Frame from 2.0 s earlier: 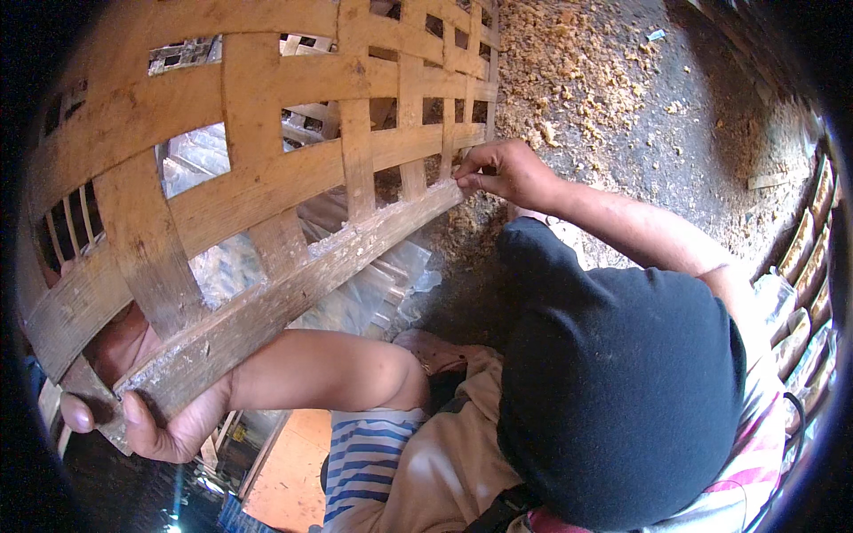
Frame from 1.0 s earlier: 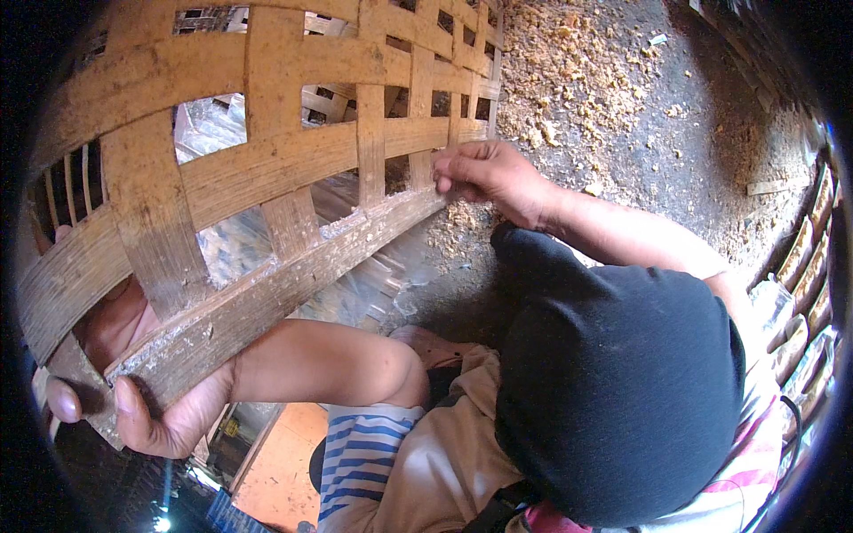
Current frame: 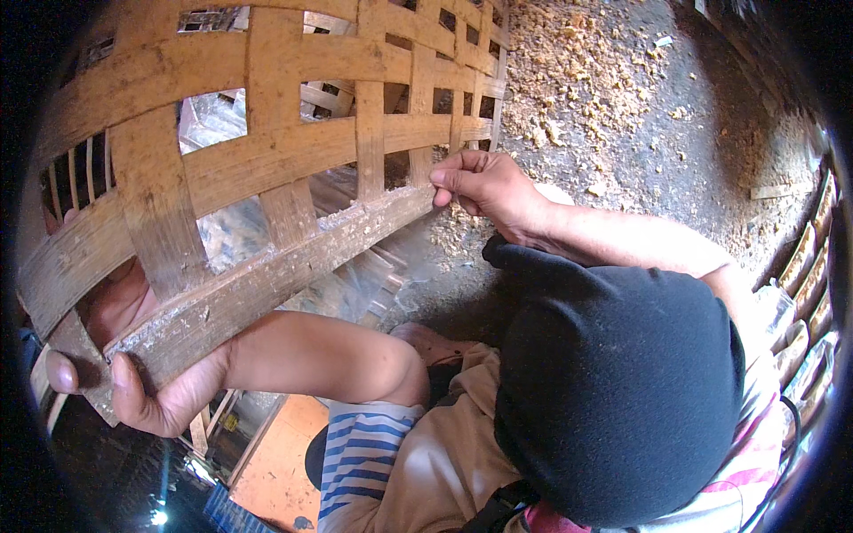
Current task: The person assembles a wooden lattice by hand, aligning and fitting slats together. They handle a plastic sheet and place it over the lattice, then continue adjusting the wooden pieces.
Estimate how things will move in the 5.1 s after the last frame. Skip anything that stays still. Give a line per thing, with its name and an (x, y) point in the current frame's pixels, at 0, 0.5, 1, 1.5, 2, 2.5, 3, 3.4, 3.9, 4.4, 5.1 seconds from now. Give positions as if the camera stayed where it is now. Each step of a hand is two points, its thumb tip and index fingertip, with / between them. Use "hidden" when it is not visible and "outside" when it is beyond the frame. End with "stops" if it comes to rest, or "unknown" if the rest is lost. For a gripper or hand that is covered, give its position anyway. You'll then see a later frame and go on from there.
woven bamboo lattice tray: (340, 64) (341, 60) (347, 55) (352, 52) (346, 51) (332, 58) (318, 63) (295, 74) (265, 93) (262, 93) (237, 106)
left hand: (100, 355)/(47, 362) (120, 389)/(62, 389) (127, 408)/(68, 423) (117, 404)/(63, 415) (110, 378)/(55, 384) (115, 375)/(58, 379) (121, 378)/(59, 379) unknown
right hand: (436, 176)/(433, 179) (446, 197)/(436, 171) (443, 181)/(431, 176) (456, 211)/(465, 210) (409, 215)/(405, 210) (405, 187)/(409, 195) (430, 198)/(400, 188) (391, 204)/(378, 195) (380, 218)/(361, 193) (342, 214)/(337, 218) (354, 270)/(244, 263)

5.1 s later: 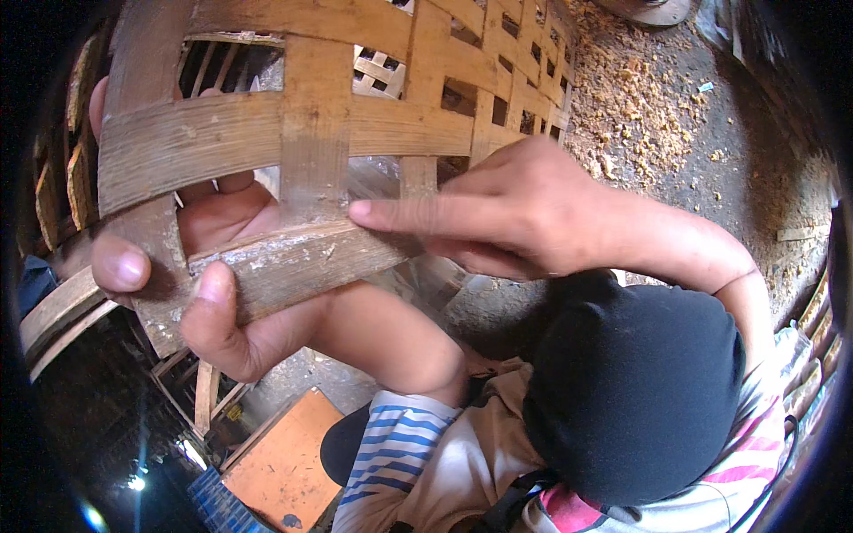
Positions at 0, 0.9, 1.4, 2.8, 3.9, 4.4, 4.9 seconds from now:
woven bamboo lattice tray: (446, 60) (434, 60) (464, 64) (439, 33) (351, 170) (317, 236) (332, 234)
left hand: (207, 283)/(97, 252) (208, 271)/(124, 243) (222, 301)/(109, 276) (211, 282)/(136, 257) (94, 290)/(99, 237) (261, 295)/(257, 290) (302, 288)/(296, 290)
right hand: (453, 247)/(371, 208) (526, 202)/(503, 177) (465, 219)/(452, 195) (530, 219)/(511, 186) (550, 53)/(541, 44) (400, 216)/(409, 201) (407, 237)/(399, 201)

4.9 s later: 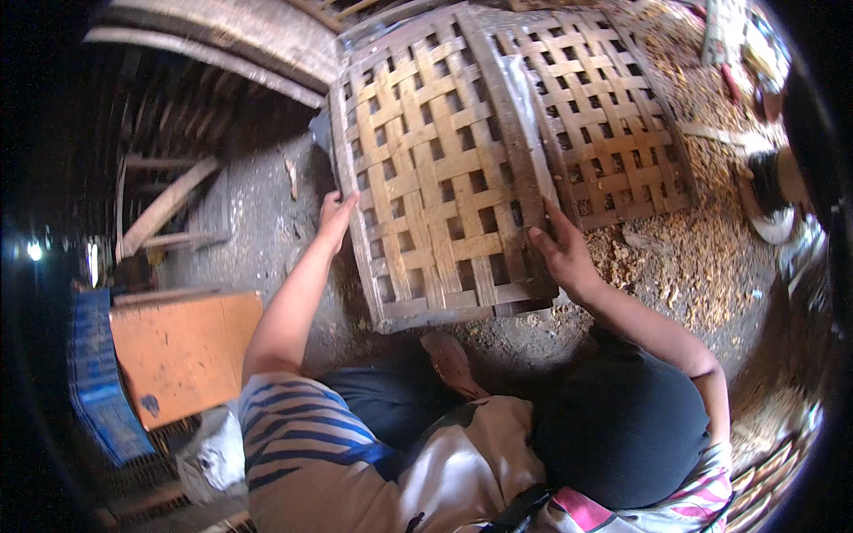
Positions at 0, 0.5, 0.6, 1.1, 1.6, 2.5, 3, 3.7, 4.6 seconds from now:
woven bamboo lattice tray: (433, 173) (454, 185) (462, 187) (467, 184) (467, 184) (461, 184) (444, 191) (442, 191) (431, 194)
left hand: (355, 194)/(342, 192) (365, 192)/(351, 185) (380, 185)/(360, 173) (340, 331)/(337, 317) (406, 318)/(374, 303) (385, 322)/(370, 305) (401, 317)/(385, 313) (458, 347)/(458, 325) (402, 340)/(388, 329)
right hand: (532, 232)/(542, 199) (547, 236)/(560, 204) (553, 230)/(564, 199) (580, 221)/(573, 188) (492, 267)/(464, 254) (428, 310)/(398, 289) (401, 318)/(395, 295) (389, 308)/(382, 301) (404, 295)/(399, 286)

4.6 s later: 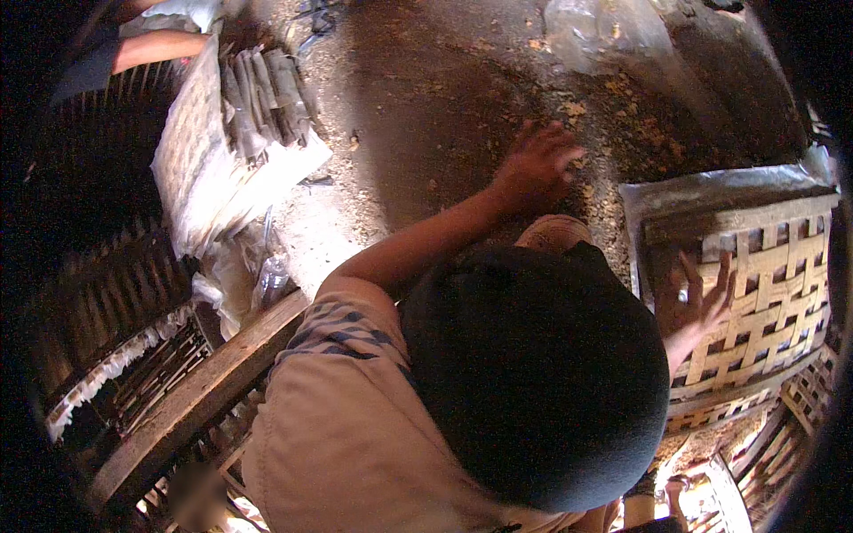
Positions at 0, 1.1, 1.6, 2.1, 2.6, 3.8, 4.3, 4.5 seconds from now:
translucent plastic sheet: (606, 37) (606, 37) (650, 11) hidden (690, 508) (707, 490) (682, 531) outside
left hand: (568, 178)/(578, 153) (546, 18)/outside outside unknown
right hand: (678, 271)/(687, 261) (687, 303)/(691, 284) (701, 327)/(707, 315) unknown

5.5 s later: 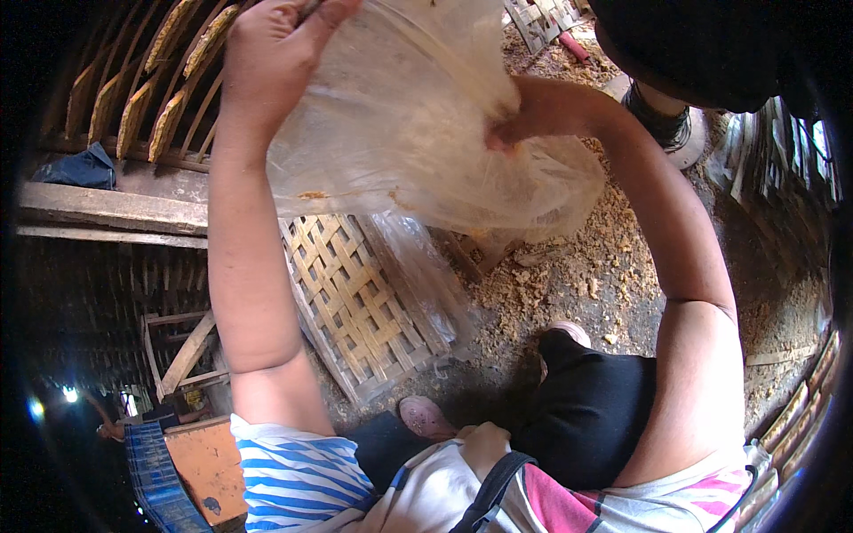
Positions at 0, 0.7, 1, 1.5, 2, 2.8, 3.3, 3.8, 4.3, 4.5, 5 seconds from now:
translucent plastic sheet: (420, 133) (427, 85) (412, 96) (492, 152) (565, 116) (533, 114) (497, 114) (482, 130) (537, 143) (530, 143) (525, 143)
left hand: (345, 3)/outside outside outside (459, 94)/(381, 16) (549, 60)/(553, 50) outside outside (351, 30)/(272, 34) (533, 31)/(517, 29) (536, 18)/(522, 21) (526, 21)/(513, 30)
right hand: (500, 153)/(485, 124) (536, 148)/(516, 119) (530, 131)/(531, 113) (573, 53)/(555, 23) (578, 6)/outside (542, 54)/(536, 33) (530, 89)/(527, 77) (584, 70)/(576, 55) (565, 49)/(557, 32) (546, 79)/(540, 69) (563, 94)/(562, 81)

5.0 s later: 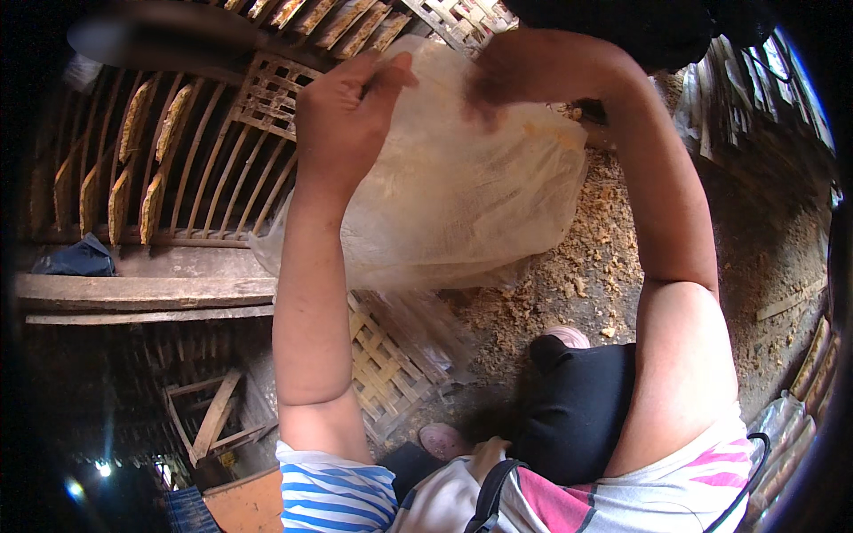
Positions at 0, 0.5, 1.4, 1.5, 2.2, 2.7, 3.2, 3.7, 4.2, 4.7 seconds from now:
translucent plastic sheet: (446, 180) (424, 161) (362, 155) (378, 156) (439, 216) (459, 199) (449, 184) (443, 181) (438, 175) (456, 157)
left hand: (408, 65)/(405, 76) (328, 43)/(333, 56) (180, 66)/(191, 57) (181, 76)/(194, 69) (445, 129)/(386, 53) (420, 81)/(419, 84) (368, 64)/(375, 68) (319, 72)/(328, 70) (325, 62)/(336, 63) (341, 66)/(352, 69)
right hand: (474, 120)/(476, 104) (522, 129)/(523, 119) (496, 129)/(500, 112) (558, 145)/(559, 132) (405, 86)/(395, 71) (436, 107)/(439, 88) (481, 107)/(475, 92) (477, 101)/(477, 71) (429, 92)/(426, 74) (480, 91)/(475, 88)

